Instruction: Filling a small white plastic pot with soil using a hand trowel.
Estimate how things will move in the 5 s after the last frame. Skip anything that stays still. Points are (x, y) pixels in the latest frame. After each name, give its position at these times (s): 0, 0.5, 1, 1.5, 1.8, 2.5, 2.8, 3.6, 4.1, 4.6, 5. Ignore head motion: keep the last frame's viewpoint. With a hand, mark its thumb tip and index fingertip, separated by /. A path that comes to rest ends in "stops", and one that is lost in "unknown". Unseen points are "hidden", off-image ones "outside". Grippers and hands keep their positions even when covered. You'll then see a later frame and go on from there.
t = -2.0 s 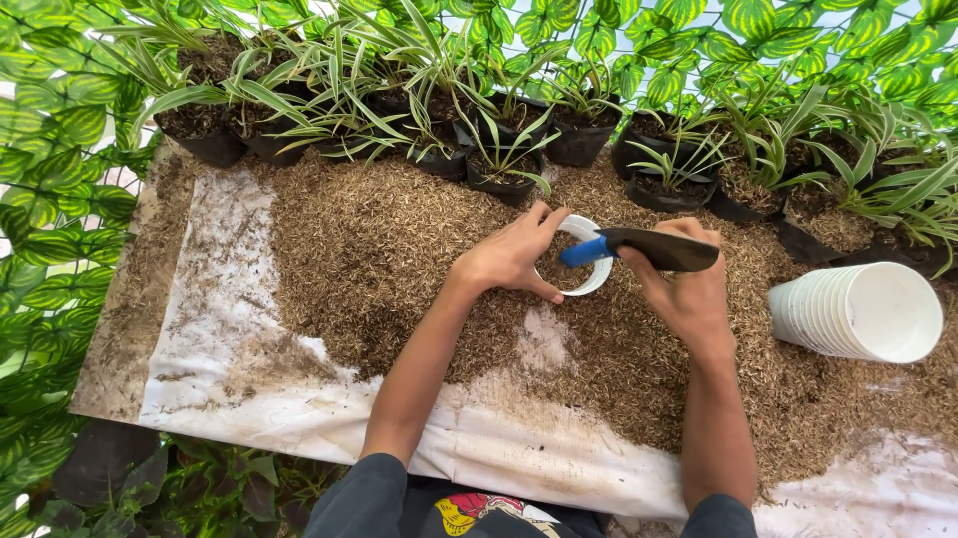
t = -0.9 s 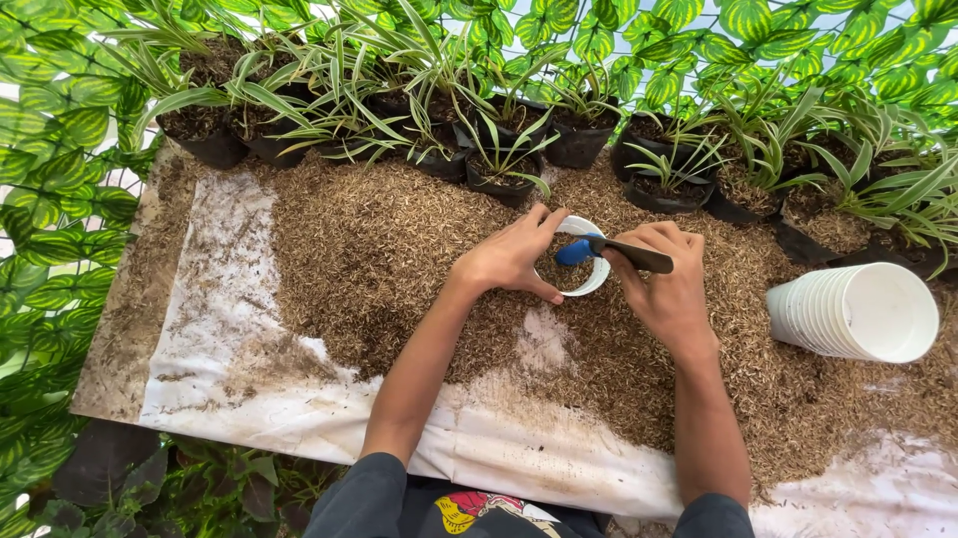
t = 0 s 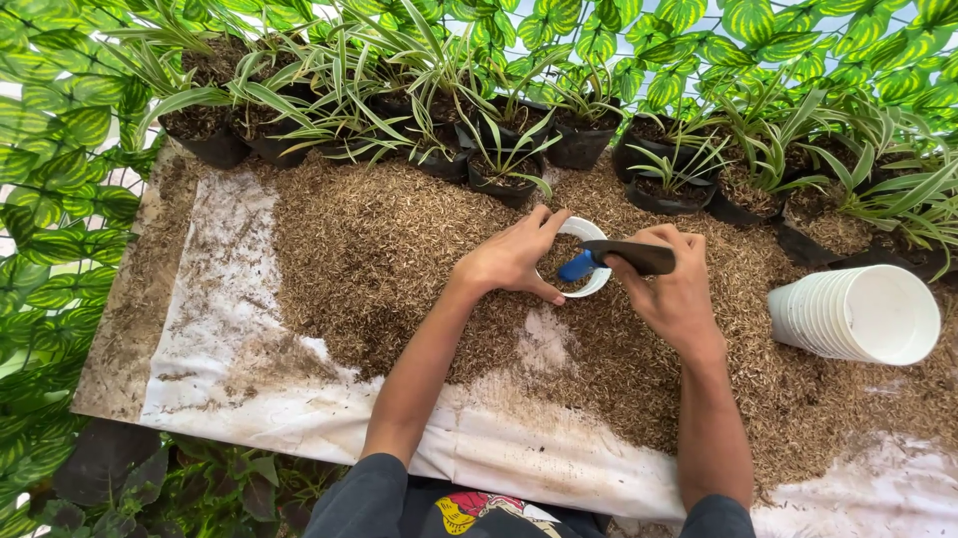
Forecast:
hand trowel with blue handle: (611, 257) (613, 250) (613, 253) (635, 240) (682, 222) (688, 241) (689, 242) (677, 247) (684, 250) (689, 260) (677, 239)
right hand: (606, 260)/(617, 259) (611, 248)/(611, 248) (609, 254)/(620, 257) (619, 256)/(628, 241) (685, 246)/(719, 223) (703, 251)/(711, 251) (693, 254)/(723, 244) (697, 254)/(718, 249) (693, 255)/(713, 254) (698, 263)/(712, 278) (694, 251)/(705, 230)

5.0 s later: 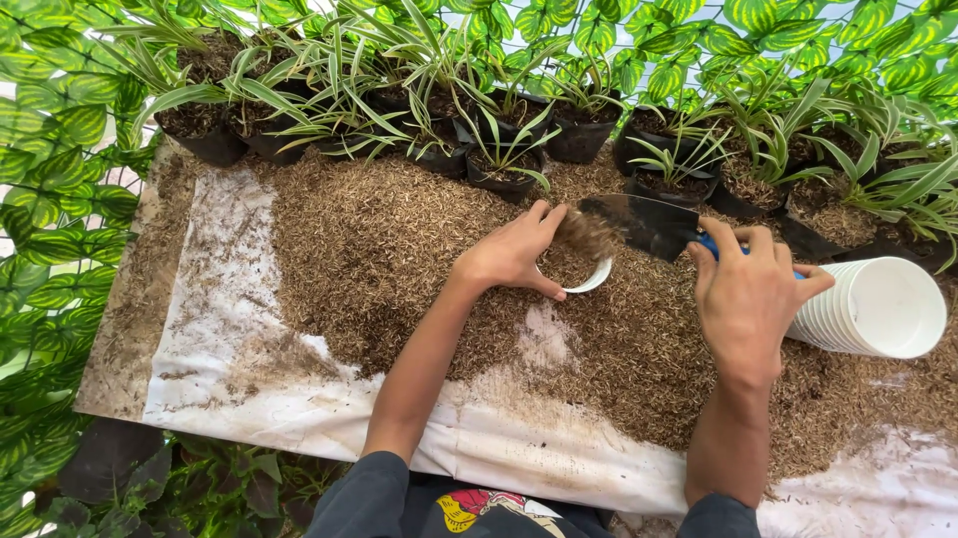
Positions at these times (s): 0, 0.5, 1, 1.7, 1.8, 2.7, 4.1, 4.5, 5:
hand trowel with blue handle: (678, 233) (708, 201) (645, 235) (622, 247) (636, 244) (640, 232) (689, 240) (754, 266) (699, 248)
right hand: (696, 245)/(707, 223) (679, 223)/(675, 224) (636, 232)/(642, 241) (610, 245)/(612, 245) (618, 241)/(619, 242) (630, 229)/(640, 232) (713, 265)/(730, 230) (770, 283)/(798, 275) (714, 260)/(724, 260)

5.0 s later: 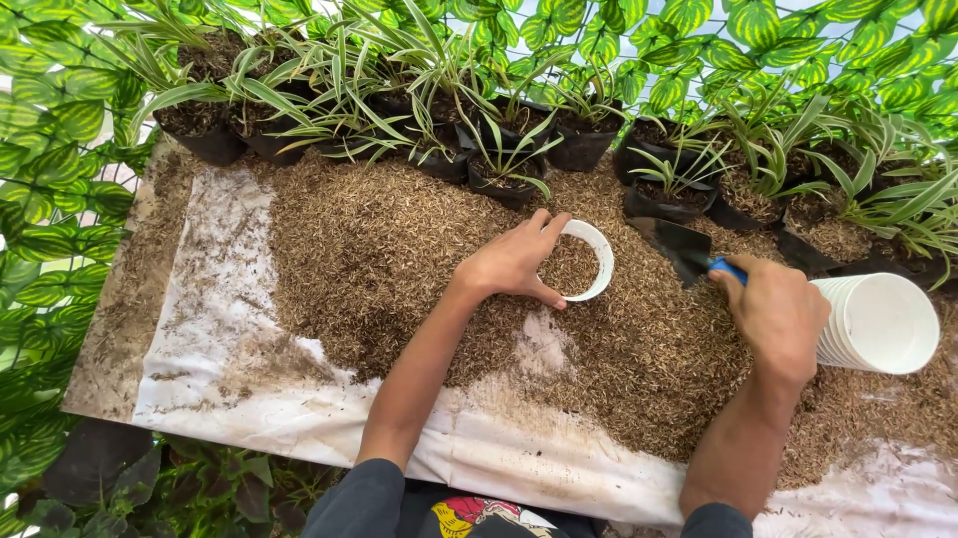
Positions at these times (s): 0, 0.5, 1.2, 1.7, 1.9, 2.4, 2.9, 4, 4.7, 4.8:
hand trowel with blue handle: (699, 259) (704, 261) (690, 244) (724, 214) (697, 233) (664, 242) (651, 246) (641, 247) (627, 261) (637, 252)
right hand: (714, 271)/(723, 272) (714, 271)/(731, 264) (706, 253)/(720, 236) (702, 233)/(698, 224) (663, 233)/(666, 232) (644, 246)/(647, 236) (637, 242)/(640, 246) (629, 248)/(632, 252) (605, 264)/(615, 258) (620, 255)/(625, 249)

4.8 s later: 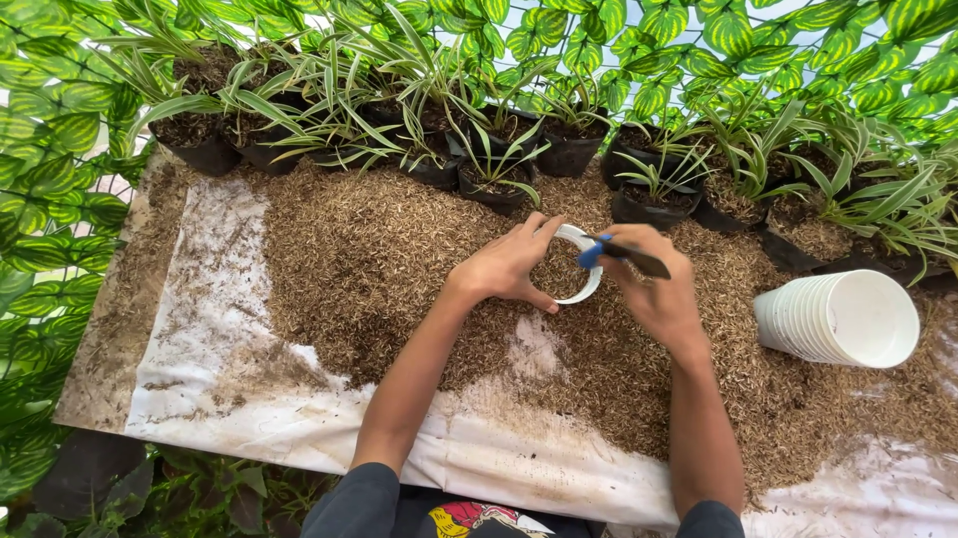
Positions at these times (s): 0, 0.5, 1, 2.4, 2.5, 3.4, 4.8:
hand trowel with blue handle: (621, 254) (603, 207) (637, 236) (669, 252) (662, 248) (664, 245) (684, 256)
right hand: (605, 257)/(610, 251) (620, 226)/(626, 206) (655, 255)/(656, 237) (676, 259)/(691, 256) (670, 256)/(684, 246) (681, 252)/(690, 235) (690, 264)/(699, 254)

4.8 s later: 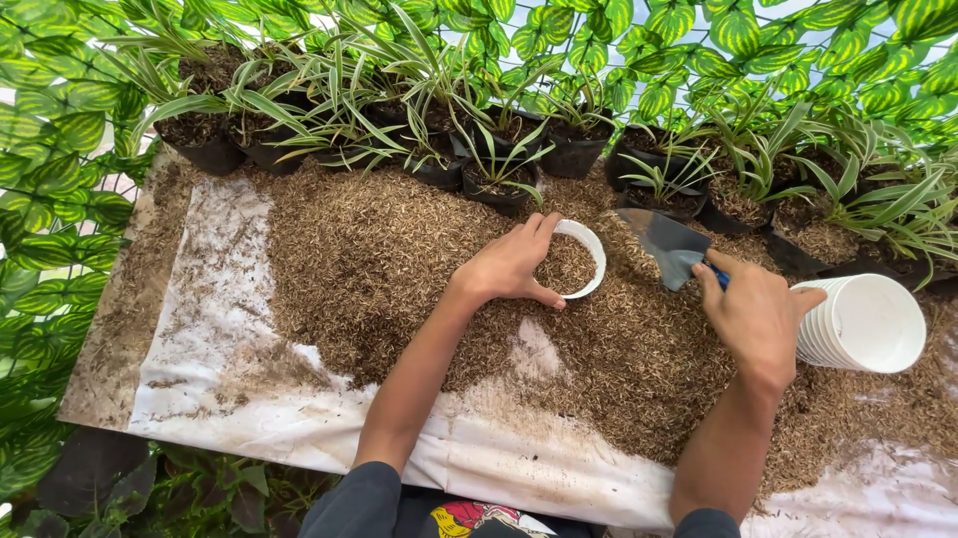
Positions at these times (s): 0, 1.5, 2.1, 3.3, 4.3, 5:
hand trowel with blue handle: (690, 257) (652, 239) (643, 243) (643, 250) (624, 258) (633, 219)
left hand: (559, 312)/(558, 215) (533, 240)/(550, 228) (535, 242)/(551, 231) (532, 246)/(550, 232) (533, 245)/(548, 234) (556, 317)/(567, 221)
right hand: (696, 265)/(705, 255) (641, 237)/(639, 245) (629, 241)/(620, 252) (631, 243)/(628, 248) (611, 257)/(610, 255) (644, 241)/(650, 225)

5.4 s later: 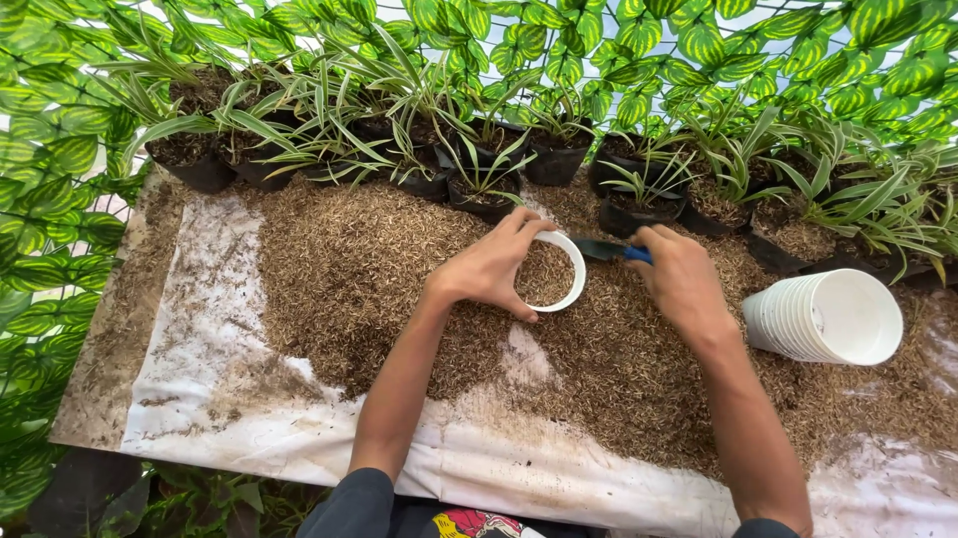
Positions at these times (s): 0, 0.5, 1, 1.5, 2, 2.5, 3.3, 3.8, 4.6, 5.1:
small white plastic pot: (546, 272) (537, 222) (536, 223) (527, 203) (531, 205) (536, 219) (540, 243) (552, 273) stops
hand trowel with blue handle: (618, 251) (628, 333) (541, 364) (582, 344) (526, 317) (614, 333) (607, 319) (676, 278) (708, 258) (706, 263)
left hand: (531, 325)/(550, 225) (553, 278)/(529, 167) (552, 276)/(528, 163) (552, 254)/(506, 144) (554, 260)/(515, 147) (555, 269)/(526, 161) (541, 295)/(539, 201) (551, 328)/(557, 233) stops
right hand: (630, 267)/(632, 248) (659, 367)/(666, 342) (550, 396)/(547, 384) (582, 368)/(567, 349) (530, 334)/(526, 321) (607, 362)/(588, 336) (612, 342)/(594, 331) (694, 307)/(700, 283) (729, 261)/(728, 252) (720, 266)/(724, 254)

